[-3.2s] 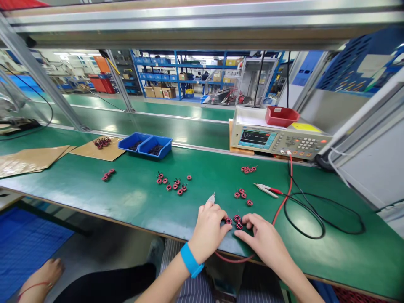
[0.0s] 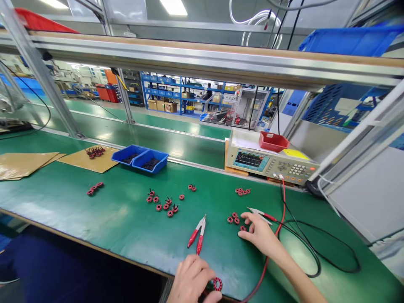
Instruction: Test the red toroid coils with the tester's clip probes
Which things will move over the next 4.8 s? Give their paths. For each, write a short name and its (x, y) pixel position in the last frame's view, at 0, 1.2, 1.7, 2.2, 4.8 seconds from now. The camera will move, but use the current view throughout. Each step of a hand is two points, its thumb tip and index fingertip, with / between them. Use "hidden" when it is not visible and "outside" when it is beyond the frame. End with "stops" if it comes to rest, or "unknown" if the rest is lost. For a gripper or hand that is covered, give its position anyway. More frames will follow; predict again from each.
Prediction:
red clip probe with red cable: (199, 233) (199, 233) (199, 233) (199, 233) (233, 204)
red toroid coil: (217, 284) (219, 285) (231, 274) (241, 264) (244, 215)
bunch of four red toroid coils: (237, 221) (192, 193) stops
left hand: (221, 292)/(215, 280) (221, 296)/(214, 281) outside (241, 274)/(233, 259) (235, 217)/(226, 212)
right hand: (242, 232)/(240, 218) (206, 197)/(206, 190) unknown

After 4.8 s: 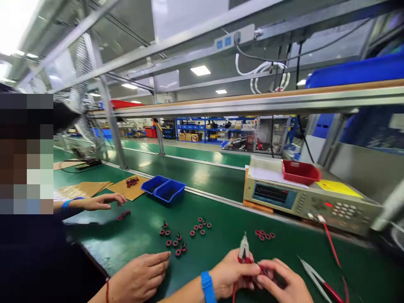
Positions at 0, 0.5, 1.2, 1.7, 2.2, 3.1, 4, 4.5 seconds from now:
left hand: (243, 271)/(237, 262) (261, 260)/(254, 261) (264, 265)/(255, 265) (263, 264)/(252, 257) (262, 263)/(252, 254) (263, 267)/(251, 253) (267, 273)/(254, 259) (263, 266)/(249, 254)
right hand: (259, 277)/(256, 269) (273, 262)/(268, 260) (275, 264)/(275, 276) (278, 269)/(276, 277) (277, 267)/(277, 277) (275, 264)/(270, 263) (273, 269)/(269, 272) (276, 267)/(274, 261)

